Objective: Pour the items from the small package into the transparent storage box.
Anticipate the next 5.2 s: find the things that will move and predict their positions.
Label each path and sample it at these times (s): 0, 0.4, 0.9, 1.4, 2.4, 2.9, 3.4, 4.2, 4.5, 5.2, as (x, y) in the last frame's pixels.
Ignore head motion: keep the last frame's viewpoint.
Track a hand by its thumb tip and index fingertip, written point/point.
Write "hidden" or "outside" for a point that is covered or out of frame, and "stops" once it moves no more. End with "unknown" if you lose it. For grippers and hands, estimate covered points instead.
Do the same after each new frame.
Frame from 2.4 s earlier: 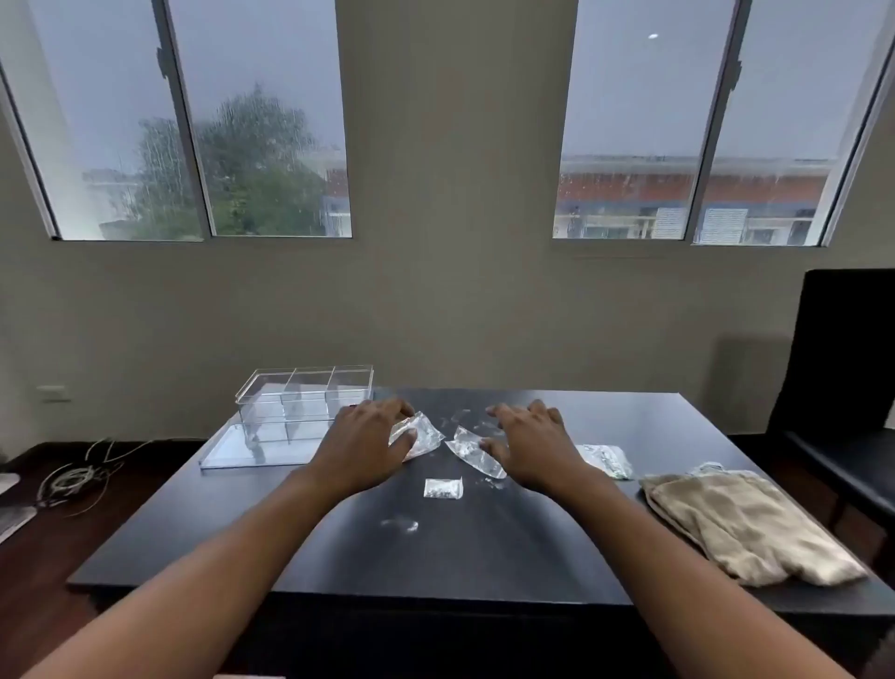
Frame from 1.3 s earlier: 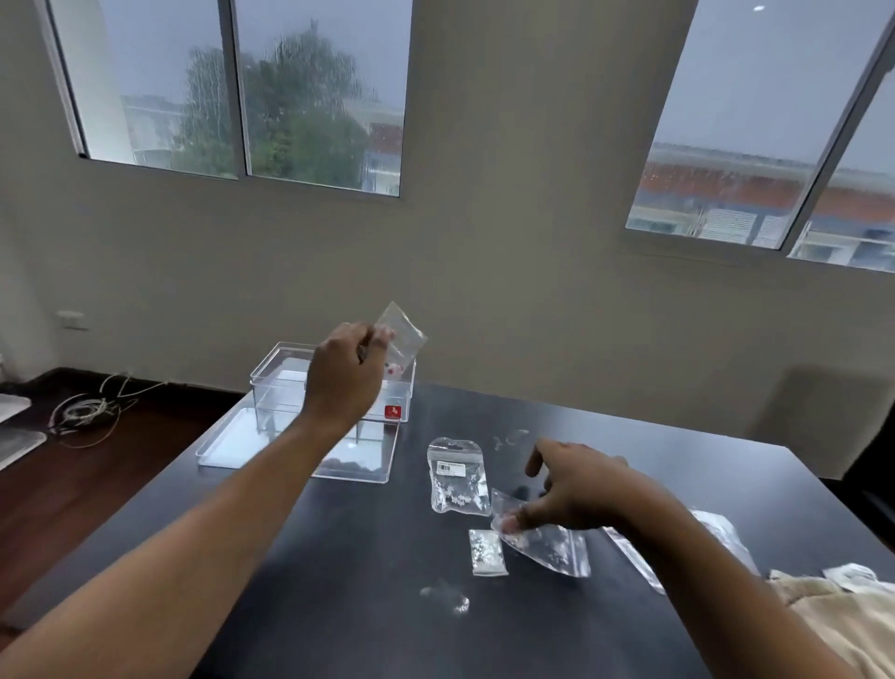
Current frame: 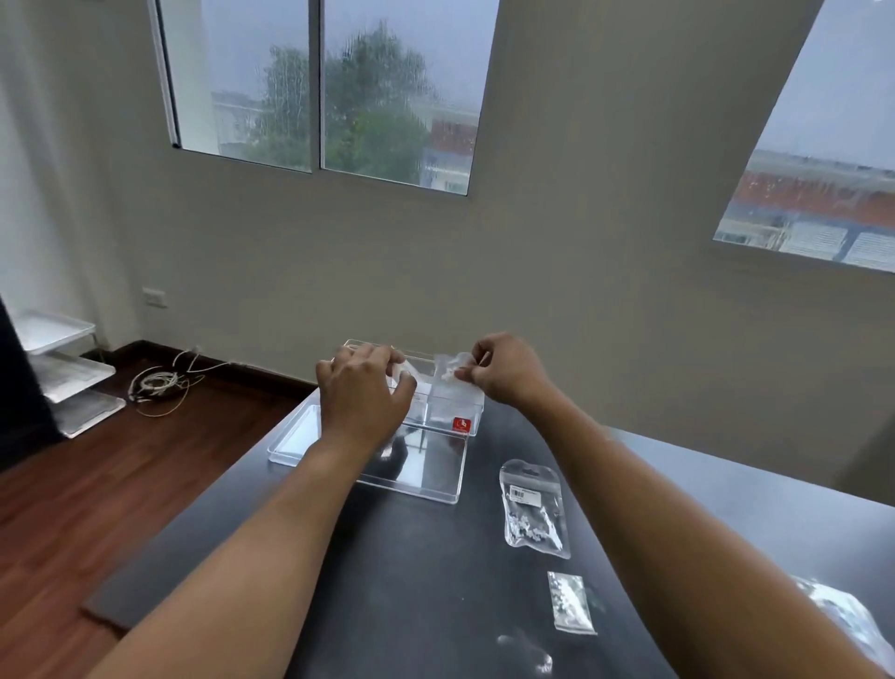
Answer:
small clear zip bag: (407, 378) (401, 383) hidden hidden (419, 394) stops
clear labeled pouch of charms: (534, 508) (534, 508) (534, 508) (534, 508) (519, 417) (431, 329) (366, 353) (358, 359) (363, 370) (378, 403)
left hand: (402, 369)/(400, 361) (401, 368)/(396, 364) (402, 373)/(404, 391) (475, 405)/(488, 399) (496, 426)/(494, 426) (398, 330)/(395, 338) (350, 352)/(345, 346) (370, 364)/(362, 396) (401, 357)/(391, 376) (577, 632)/(577, 570)
right hand: (458, 374)/(472, 373) (460, 373)/(467, 353) (465, 388)/(470, 404) (532, 448)/(527, 426) (544, 422)/(552, 415) (459, 334)/(461, 332) (387, 348)/(381, 344) (385, 365)/(386, 357) (409, 338)/(397, 337) (716, 513)/(713, 493)

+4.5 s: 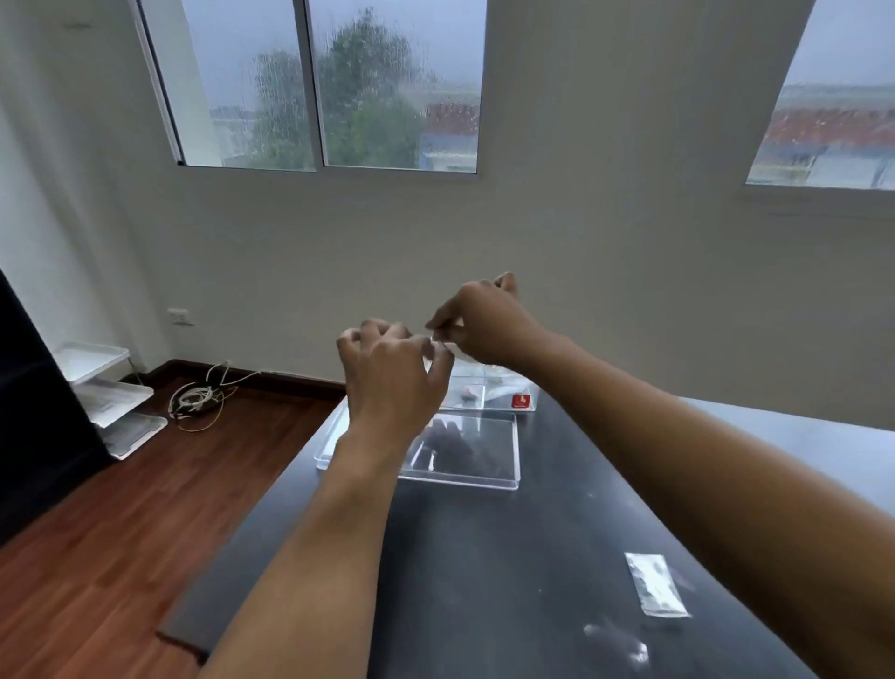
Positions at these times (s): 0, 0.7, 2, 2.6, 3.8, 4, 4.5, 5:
clear labeled pouch of charms: (397, 362) (409, 386) stops
tiny silvery packet: (656, 585) (654, 581) (656, 524) (640, 479) (408, 335) (411, 342) hidden hidden
clear bag of rhinestones: outside outside outside outside (520, 337) (488, 333) (491, 341) (499, 310)
left hand: (437, 344)/(428, 365) (673, 618)/(660, 551) (664, 540)/(661, 522) (651, 492)/(637, 484) (403, 337)/(402, 332) (398, 348)/(404, 335) (459, 330)/(455, 308) (456, 324)/(453, 334)
right hand: (442, 324)/(429, 324) (806, 476)/(800, 453) (892, 572)/(843, 498) (852, 475)/(887, 480) (521, 349)/(536, 343) (495, 343)/(495, 328) (477, 332)/(479, 325) (509, 311)/(523, 297)

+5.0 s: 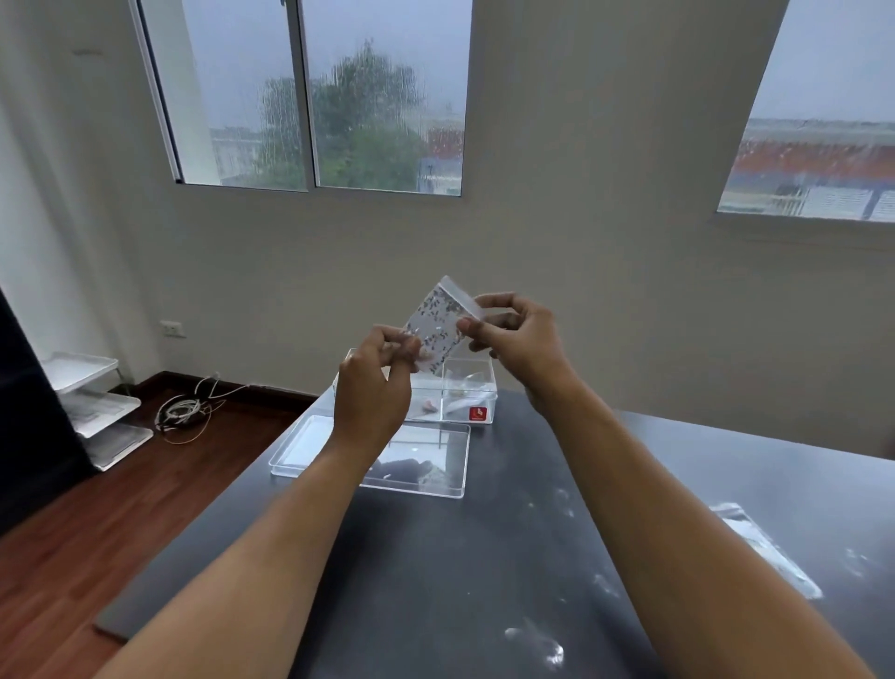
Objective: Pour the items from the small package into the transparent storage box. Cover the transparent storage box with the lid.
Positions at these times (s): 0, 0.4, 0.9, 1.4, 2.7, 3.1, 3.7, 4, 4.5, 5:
clear bag of rhinestones: (442, 323) (461, 328) (470, 365) (468, 375) (474, 382) (474, 382) (474, 382) (474, 382) (474, 382) hidden
clear pouch with white label: (766, 550) (766, 550) (766, 550) (766, 550) (766, 550) (766, 550) (720, 546) (651, 482) (572, 420) (395, 326)
left hand: (411, 337)/(409, 347) (441, 354)/(436, 348) (452, 381)/(453, 384) (458, 391)/(456, 388) (465, 403)/(467, 394) (561, 455)/(559, 448) (605, 474)/(605, 469) (613, 482)/(603, 449) (544, 416)/(544, 429) (367, 328)/(360, 325)
right hand: (462, 326)/(478, 313) (478, 324)/(488, 322) (472, 371)/(489, 341) (475, 379)/(483, 378) (530, 401)/(511, 370) (678, 493)/(655, 440) (696, 510)/(711, 508) (652, 457)/(662, 455) (601, 412)/(598, 401) (451, 356)/(447, 325)

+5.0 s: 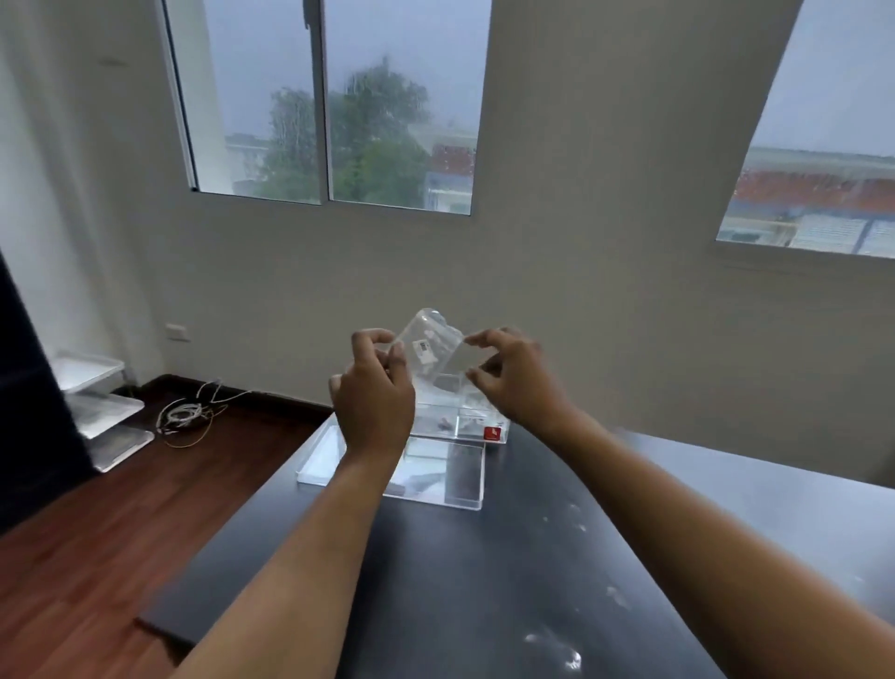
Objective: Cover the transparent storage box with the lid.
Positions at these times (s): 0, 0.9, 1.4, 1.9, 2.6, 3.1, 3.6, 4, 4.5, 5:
clear pouch with white label: (427, 346) (402, 376) (390, 391) (388, 393) (399, 396) (389, 392) hidden hidden hidden hidden
transparent box lid: (400, 466) (400, 466) (400, 466) (400, 466) (400, 466) (400, 466) (400, 466) (400, 466) (401, 467) (413, 423)
left hand: (395, 344)/(387, 342) (370, 378)/(373, 380) (364, 382)/(367, 377) (363, 387)/(370, 385) (367, 381)/(358, 395) (362, 382)/(350, 394) (373, 370)/(367, 383) (413, 391)/(382, 388) (388, 390)/(386, 398) (392, 376)/(383, 393)
right hand: (470, 374)/(468, 344) (394, 398)/(402, 410) (394, 419)/(397, 406) (389, 416)/(400, 408) (390, 421)/(400, 411) (390, 420)/(392, 412) (428, 420)/(427, 404) (448, 515)/(445, 476) (465, 489)/(464, 493) (475, 418)/(478, 424)

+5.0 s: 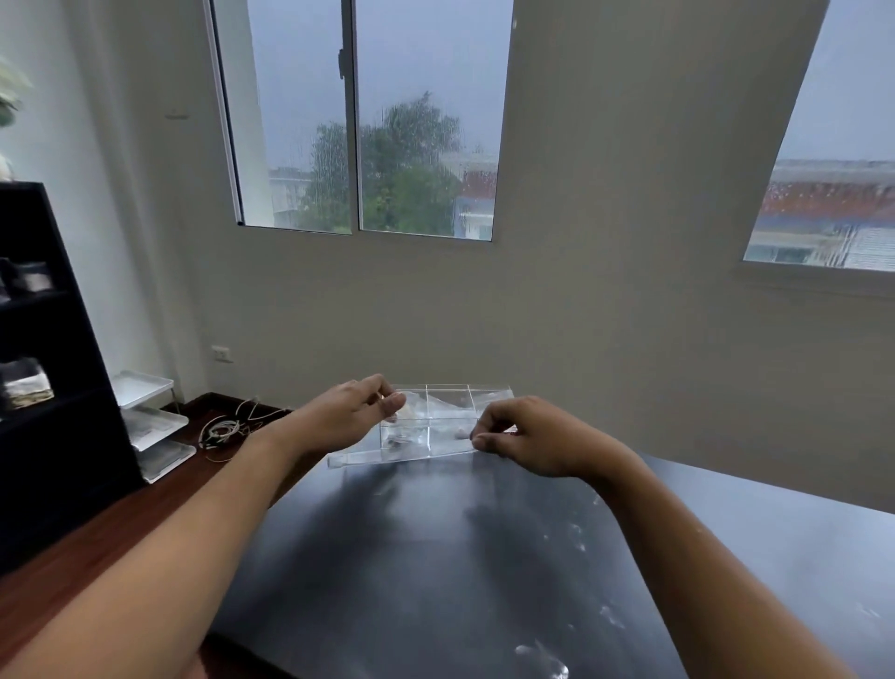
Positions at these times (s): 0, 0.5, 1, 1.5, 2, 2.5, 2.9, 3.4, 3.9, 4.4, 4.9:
transparent box lid: (417, 440) (437, 434) (434, 424) (431, 422) (423, 421) (422, 410) (416, 421) (414, 419) (415, 423) (413, 416) (413, 408)
left hand: (402, 396)/(394, 411) (401, 461)/(404, 424) (404, 416)/(395, 428) (389, 386)/(395, 377) (380, 387)/(386, 392) (362, 382)/(379, 399) (357, 383)/(365, 393) (348, 383)/(333, 410) (329, 371)/(328, 411) (347, 385)/(345, 412) (338, 381)/(352, 416)
right hand: (477, 436)/(481, 442) (506, 413)/(511, 431) (474, 455)/(485, 366) (470, 467)/(447, 361) (462, 463)/(429, 380) (442, 448)/(423, 384) (442, 462)/(420, 402) (420, 458)/(405, 398) (404, 448)/(396, 396) (396, 438)/(393, 391) (399, 430)/(398, 387)

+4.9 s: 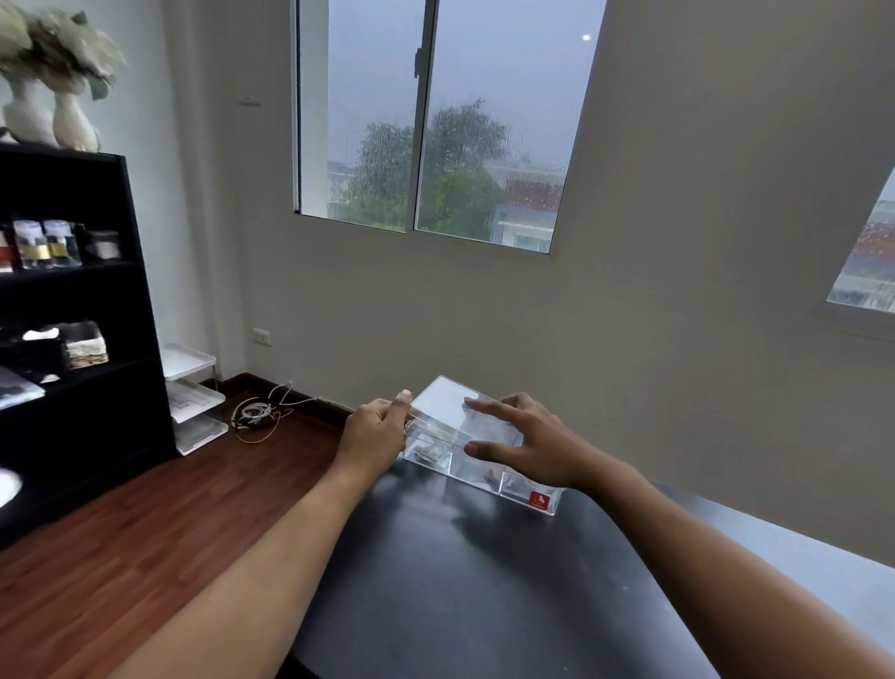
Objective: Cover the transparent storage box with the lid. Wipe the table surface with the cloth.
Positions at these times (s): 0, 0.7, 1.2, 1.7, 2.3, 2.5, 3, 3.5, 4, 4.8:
left hand: (408, 386)/(415, 423) (423, 399)/(411, 426) (420, 407)/(405, 421) (413, 411)/(410, 417) (422, 416)/(430, 413) (453, 427)/(458, 427) (477, 448)/(477, 424) (644, 545)/(620, 506) outside outside
right hand: (470, 446)/(467, 399) (467, 449)/(464, 403) (465, 453)/(462, 406) (465, 456)/(459, 412) (471, 431)/(460, 418) (509, 407)/(518, 444) (560, 451)/(550, 454) (759, 573)/(746, 536) outside outside

